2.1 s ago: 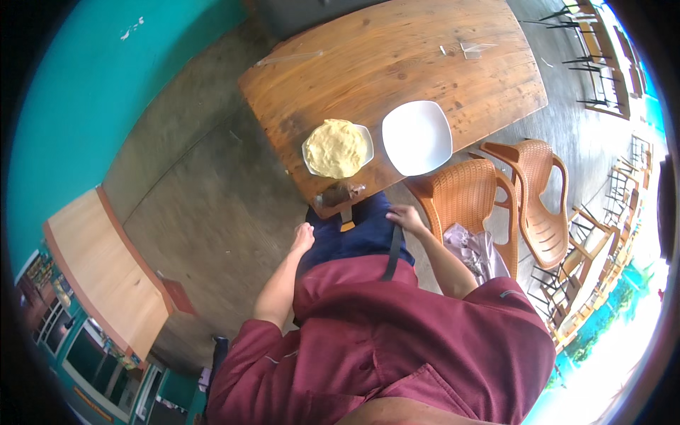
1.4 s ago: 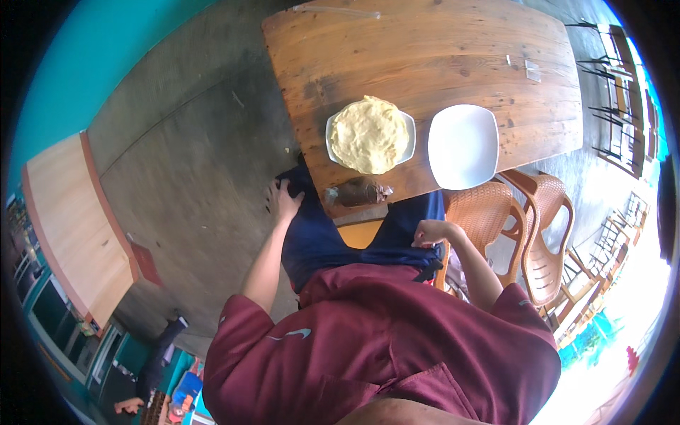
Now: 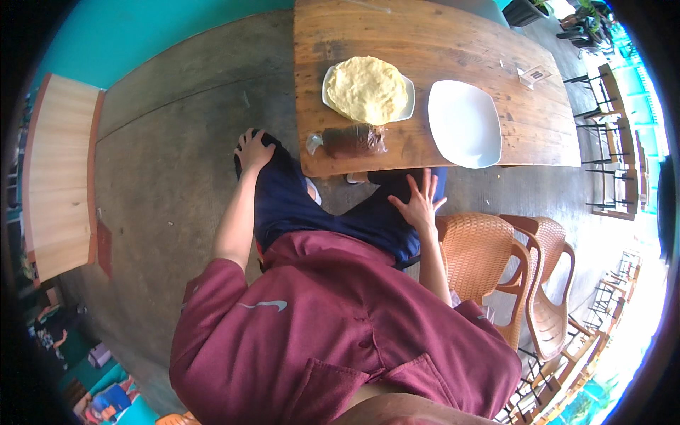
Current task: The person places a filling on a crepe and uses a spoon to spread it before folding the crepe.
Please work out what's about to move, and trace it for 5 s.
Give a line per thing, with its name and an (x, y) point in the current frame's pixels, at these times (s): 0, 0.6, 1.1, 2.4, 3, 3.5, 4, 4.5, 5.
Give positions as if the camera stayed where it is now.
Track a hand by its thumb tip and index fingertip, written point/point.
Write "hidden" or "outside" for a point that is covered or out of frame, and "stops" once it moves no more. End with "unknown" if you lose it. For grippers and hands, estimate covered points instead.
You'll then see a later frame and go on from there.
plastic bag of chocolate filling: (348, 141) (348, 141) (348, 141) (384, 143) (353, 161) (317, 162) (324, 161) (329, 159) (333, 158)
large white square plate: (464, 124) (464, 124) (459, 117) (454, 110) stops
single thin crepe: hidden hidden hidden hidden hidden (363, 92) (367, 85) (447, 63) (425, 48)
left hand: (270, 147)/(262, 131) (282, 93)/(287, 95) (323, 89)/(320, 92) (384, 157)/(380, 126) (350, 174)/(364, 151) (313, 173)/(327, 155) (320, 171)/(330, 152) (326, 169)/(332, 148) (329, 168)/(337, 148)
right hand: (391, 199)/(411, 177) (452, 173)/(456, 168) (426, 129)/(425, 114) (391, 161)/(398, 131) (373, 140)/(374, 122) (369, 122)/(368, 117) (391, 66)/(391, 63) (469, 46)/(467, 41) (446, 23)/(446, 20)

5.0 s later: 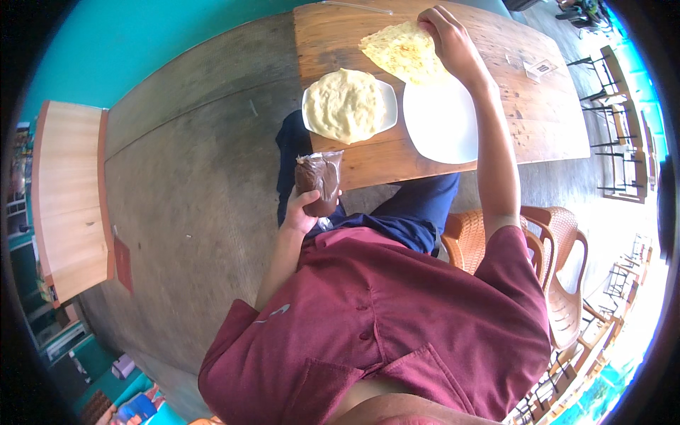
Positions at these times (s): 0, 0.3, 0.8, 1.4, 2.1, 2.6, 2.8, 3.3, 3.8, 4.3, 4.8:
plastic bag of chocolate filling: (319, 184) (314, 184) (317, 179) (319, 173) (314, 167) (322, 111) (305, 133) (315, 155) (338, 148) (402, 122) (406, 122)
large white square plate: (442, 119) (442, 119) (442, 119) (442, 119) (448, 139) (445, 142) (438, 143) (434, 144) (428, 146) (428, 146) (419, 155)
single thin crepe: (406, 53) (413, 37) (441, 81) (440, 118) (443, 133) (442, 136) (435, 141) (434, 141) (433, 139) (433, 139) (425, 145)
small plate with a stack of crepes: (346, 106) (346, 106) (346, 106) (346, 106) (349, 106) (366, 79) stops
left hand: (316, 194)/(325, 169) (310, 191)/(321, 170) (314, 184)/(325, 166) (306, 171)/(329, 159) (303, 169)/(327, 147) (309, 107)/(326, 96) (290, 124)/(318, 107) (304, 151)/(325, 133) (334, 142)/(350, 125) (421, 128)/(414, 100) (418, 137)/(415, 101)
right hand: (425, 23)/(424, 19) (435, 17)/(434, 12) (465, 93)/(455, 82) (477, 135)/(482, 126) (473, 173)/(480, 168) (473, 175)/(480, 167) (468, 175)/(475, 166) (464, 172)/(473, 166) (453, 188)/(462, 185) (451, 196)/(455, 185) (420, 198)/(412, 197)

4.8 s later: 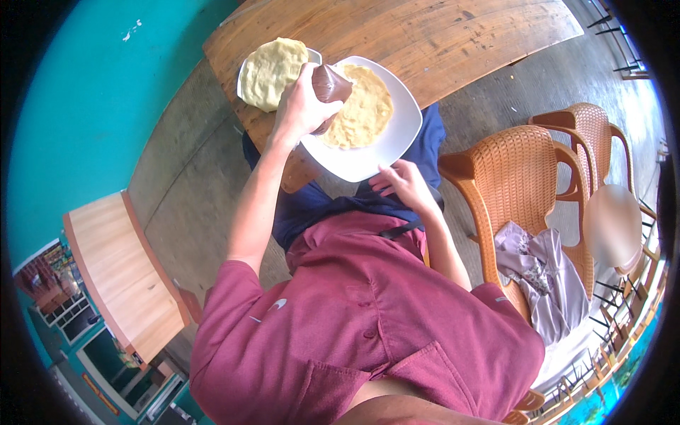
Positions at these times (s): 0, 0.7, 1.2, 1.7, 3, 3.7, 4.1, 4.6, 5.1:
plastic bag of chocolate filling: (325, 93) (340, 91) (345, 89) (344, 92) (339, 105) (333, 114) (331, 117) stops
left hand: (340, 103)/(320, 69) (350, 98)/(334, 64) (353, 98)/(336, 65) (351, 100)/(333, 68) (348, 113)/(325, 77) (340, 120)/(321, 86) (339, 122)/(318, 87) (335, 124)/(316, 90) (335, 125)/(317, 93)
right hand: (383, 162)/(380, 162) (393, 102)/(391, 85) stops

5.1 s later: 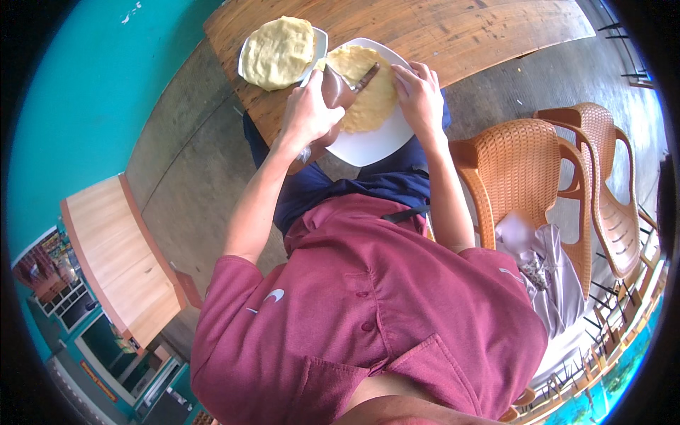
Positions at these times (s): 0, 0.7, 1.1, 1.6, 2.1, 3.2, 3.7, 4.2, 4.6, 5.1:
plastic bag of chocolate filling: (333, 101) (336, 92) (315, 102) (317, 98) (309, 93) (347, 86) (438, 27) (423, 26) (427, 30) (427, 30)
left hand: (339, 106)/(321, 73) (337, 105)/(332, 60) (327, 106)/(312, 72) (329, 101)/(313, 68) (318, 95)/(306, 62) (300, 119)/(295, 79) (264, 133)/(269, 119) (294, 98)/(291, 92) (322, 78)/(318, 72) (326, 74)/(321, 72)

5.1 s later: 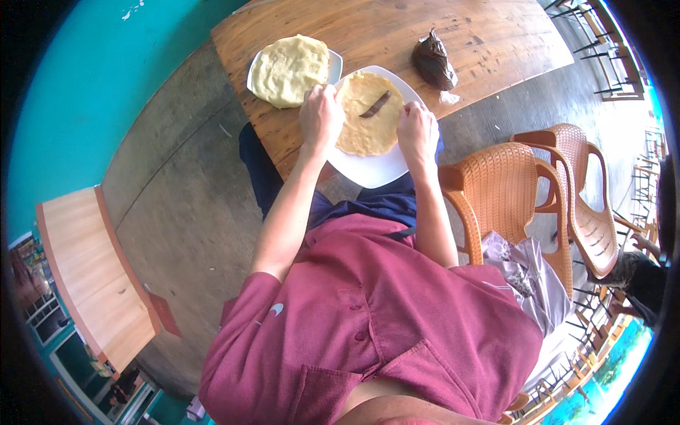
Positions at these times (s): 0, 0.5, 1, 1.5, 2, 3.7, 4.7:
left hand: (337, 97)/(332, 94) (347, 81)/(345, 80) (336, 116)/(333, 105) (336, 123)/(327, 101) (347, 97)/(346, 78) (327, 101)/(327, 100) (344, 134)/(337, 125)
right hand: (404, 110)/(409, 111) (394, 141)/(405, 125) (409, 132)/(403, 120) (378, 94)/(381, 84) (381, 94)/(380, 86) (375, 157)/(379, 141) (365, 134)/(366, 126)

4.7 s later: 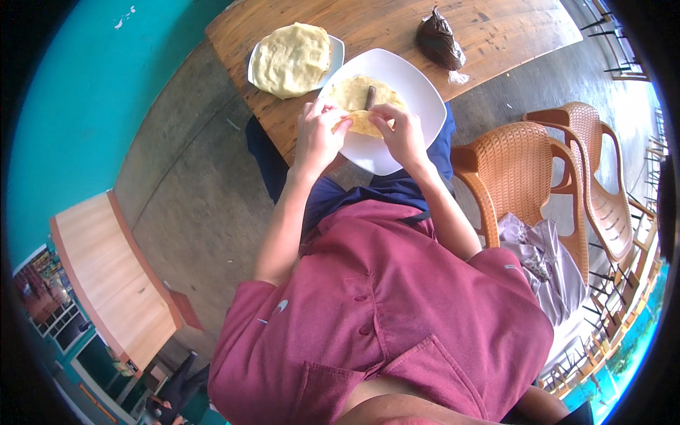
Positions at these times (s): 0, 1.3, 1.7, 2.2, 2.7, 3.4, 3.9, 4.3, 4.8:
single thin crepe: (363, 105) (364, 106) (365, 118) (364, 119) (365, 108) (365, 108) (365, 108) (365, 108) hidden
left hand: (351, 121)/(343, 112) (340, 134)/(343, 127) (340, 156)/(343, 152) (344, 96)/(341, 83) (317, 100)/(310, 95) (334, 130)/(324, 141) (333, 128)/(319, 143) (255, 214)/(257, 219) (277, 292)/(289, 289)
right hand: (373, 119)/(373, 111) (377, 136)/(373, 118) (388, 121)/(392, 109) (391, 96)/(393, 93) (404, 81)/(404, 74) (259, 44)/(248, 32) (266, 39)/(263, 23) (216, 109)/(221, 97) (105, 217)/(104, 209)

